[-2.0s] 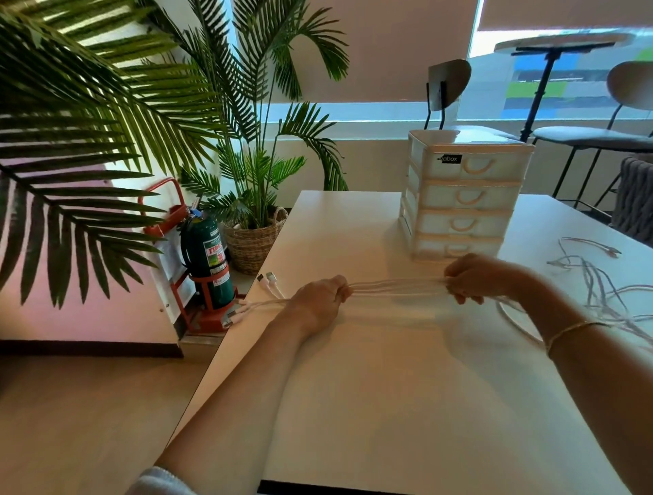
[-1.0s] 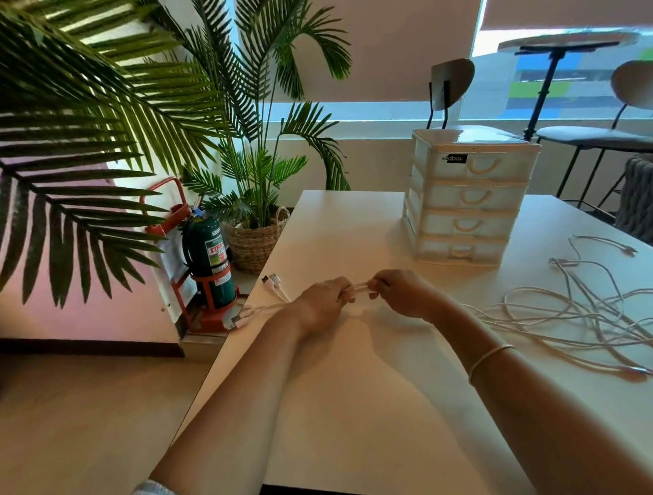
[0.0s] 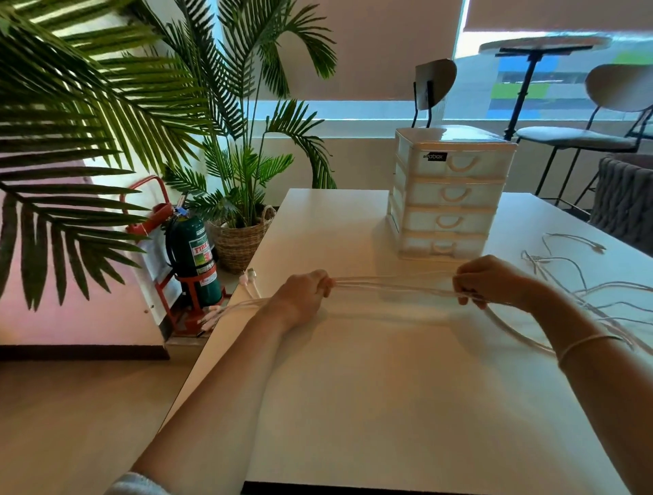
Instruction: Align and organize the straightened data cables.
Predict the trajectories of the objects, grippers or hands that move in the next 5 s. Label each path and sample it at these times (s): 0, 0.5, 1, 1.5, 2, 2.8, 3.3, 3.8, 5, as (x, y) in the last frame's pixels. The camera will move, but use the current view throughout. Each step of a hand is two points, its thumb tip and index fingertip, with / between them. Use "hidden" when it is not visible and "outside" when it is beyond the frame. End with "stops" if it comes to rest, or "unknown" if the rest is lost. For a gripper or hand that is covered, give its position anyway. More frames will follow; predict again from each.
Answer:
bunch of white and pink data cables: (398, 285) (345, 283) (349, 286) (348, 286) (359, 287) (365, 287) (374, 282) (411, 291) (414, 294)
left hand: (325, 278)/(326, 293) (327, 278)/(328, 293) (332, 280)/(331, 296) (336, 284)/(333, 301) (353, 278)/(353, 299) (347, 278)/(347, 293) (335, 273)/(338, 283) (331, 275)/(338, 282) (336, 279)/(341, 286)
right hand: (460, 284)/(461, 300) (348, 278)/(348, 272) (366, 284)/(358, 296) (358, 274)/(357, 292) (365, 277)/(359, 289) (375, 282)/(374, 297) (406, 295)/(394, 290) (478, 215)/(526, 197) (473, 261)/(456, 208)

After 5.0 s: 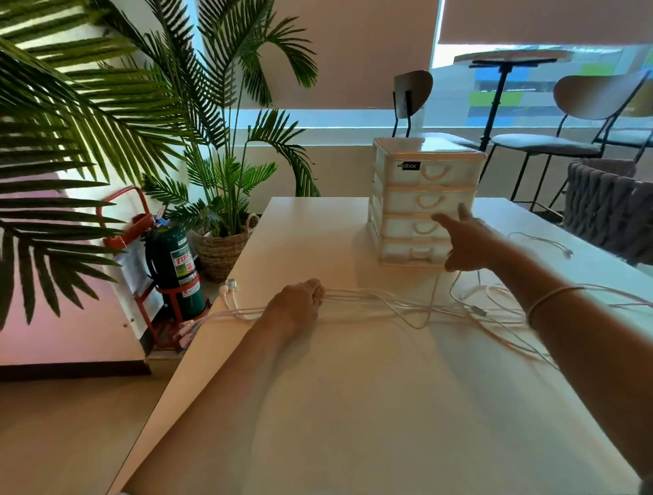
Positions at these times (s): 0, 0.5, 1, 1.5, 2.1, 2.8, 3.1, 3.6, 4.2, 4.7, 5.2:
bunch of white and pink data cables: (393, 300) (393, 305) (396, 307) (396, 307) (401, 306) (338, 297) (343, 298) (387, 300) (337, 295) (331, 295) (333, 301)
right hand: (448, 266)/(430, 215) (481, 323)/(511, 315) (482, 369)/(499, 368) (521, 190)/(537, 185) (459, 269)/(480, 277) (338, 296)/(341, 303) (360, 308)/(343, 309) (449, 269)/(445, 276) (343, 297)/(342, 311) (334, 292)/(330, 310) (341, 295)/(337, 308)

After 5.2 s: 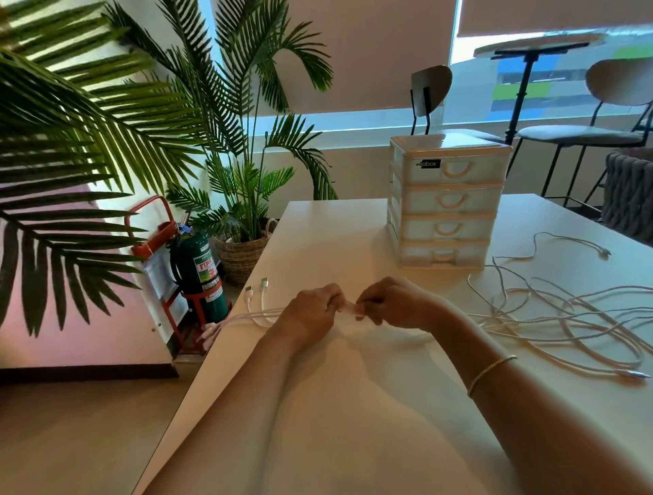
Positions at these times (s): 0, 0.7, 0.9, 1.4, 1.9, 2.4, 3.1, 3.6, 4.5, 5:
bunch of white and pink data cables: (351, 307) (340, 292) (326, 292) (313, 310) (323, 309) (344, 305) (349, 304) stops
left hand: (339, 293)/(342, 302) (311, 282)/(298, 307) (264, 267)/(248, 297) (278, 289)/(272, 291) (293, 308)/(302, 301) (331, 295)/(330, 308) (339, 293)/(337, 310) (339, 297)/(337, 313) (335, 287)/(335, 300) (339, 296)/(338, 313)
right hand: (359, 301)/(355, 314) (360, 282)/(355, 293) (361, 280)/(355, 290) (340, 297)/(337, 307) (339, 299)/(338, 311) (355, 307)/(353, 318) (356, 293)/(354, 306) (358, 303)/(356, 317) (357, 297)/(358, 320) (359, 298)/(361, 316)

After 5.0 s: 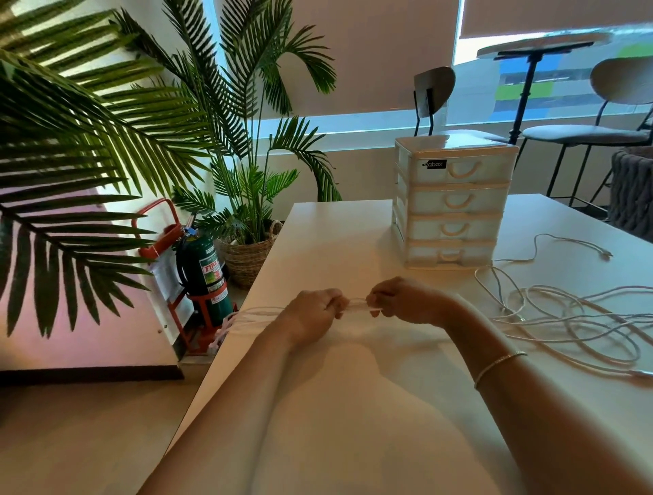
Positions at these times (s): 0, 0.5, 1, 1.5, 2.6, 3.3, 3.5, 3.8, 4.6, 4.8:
bunch of white and pink data cables: (358, 303) (351, 306) (332, 308) (367, 307) (396, 303) (363, 300) (361, 300) (362, 293) (355, 301) (342, 299)
left hand: (346, 297)/(345, 313) (313, 300)/(312, 305) (256, 284)/(259, 290) (358, 291)/(346, 302) (355, 292)/(348, 305) (349, 290)/(340, 302) (348, 287)/(342, 300) (350, 287)/(349, 302) (322, 301)/(321, 307) (293, 294)/(292, 303)
right hand: (366, 298)/(368, 315) (373, 296)/(376, 314) (360, 297)/(360, 314) (375, 308)/(374, 323) (434, 302)/(437, 312) (373, 292)/(377, 307) (369, 295)/(370, 316) (370, 286)/(372, 302) (378, 290)/(376, 303) (371, 289)/(370, 301)

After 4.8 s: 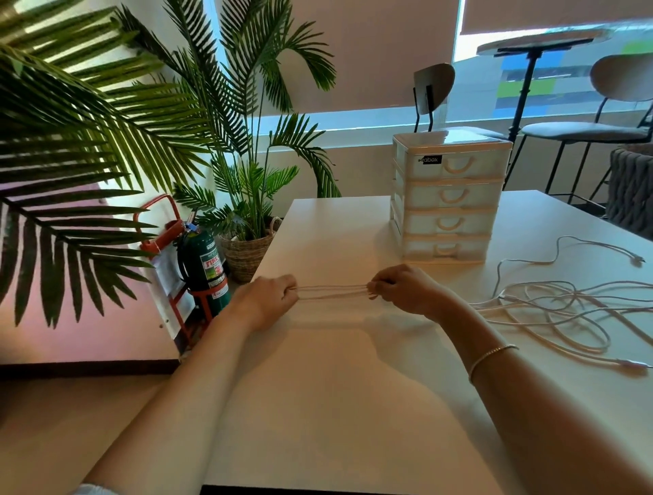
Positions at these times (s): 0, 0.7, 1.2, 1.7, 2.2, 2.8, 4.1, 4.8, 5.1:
bunch of white and pink data cables: (340, 291) (333, 295) (375, 296) (405, 289) (370, 290) (367, 300) (324, 295) (388, 296) (386, 296)
left hand: (292, 286)/(291, 295) (257, 284)/(262, 280) (363, 287)/(365, 300) (357, 286)/(360, 295) (354, 280)/(356, 287) (353, 285)/(358, 293) (240, 282)/(242, 286) (371, 287)/(371, 298) (369, 286)/(368, 296)
right hand: (368, 282)/(366, 293) (374, 280)/(371, 290) (386, 293)/(376, 305) (449, 288)/(447, 301) (376, 284)/(381, 309) (379, 295)/(378, 310) (374, 278)/(373, 295) (400, 293)/(397, 304) (398, 292)/(391, 302)

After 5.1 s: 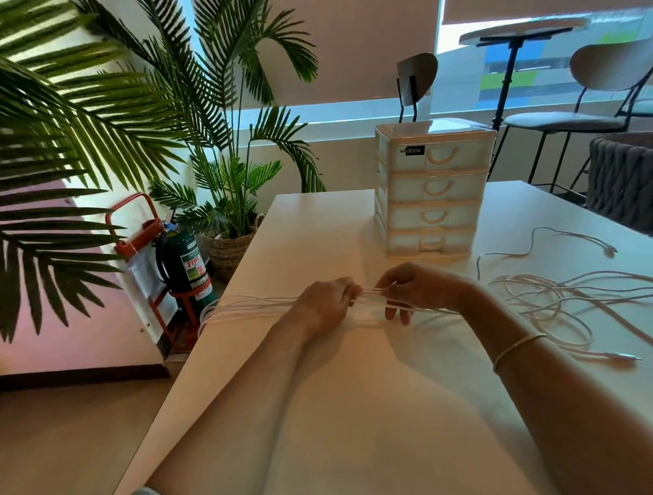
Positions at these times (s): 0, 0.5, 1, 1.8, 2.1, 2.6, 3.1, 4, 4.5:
bunch of white and pink data cables: (370, 294) (364, 292) (364, 297) (367, 286) (373, 284) (371, 292) (369, 287) (362, 286) (327, 284)
left hand: (353, 284)/(352, 295) (346, 277)/(348, 283) (348, 283)/(351, 291) (339, 277)/(340, 287) (361, 278)/(358, 292) (364, 282)/(361, 297) (361, 284)/(360, 299) (353, 284)/(348, 303) (236, 276)/(236, 296)
right hand: (382, 290)/(375, 301) (374, 285)/(375, 307) (373, 296)/(373, 310) (388, 283)/(387, 297) (383, 279)/(380, 291) (374, 288)/(372, 298) (376, 284)/(372, 292) (372, 275)/(373, 283) (379, 270)/(379, 285)

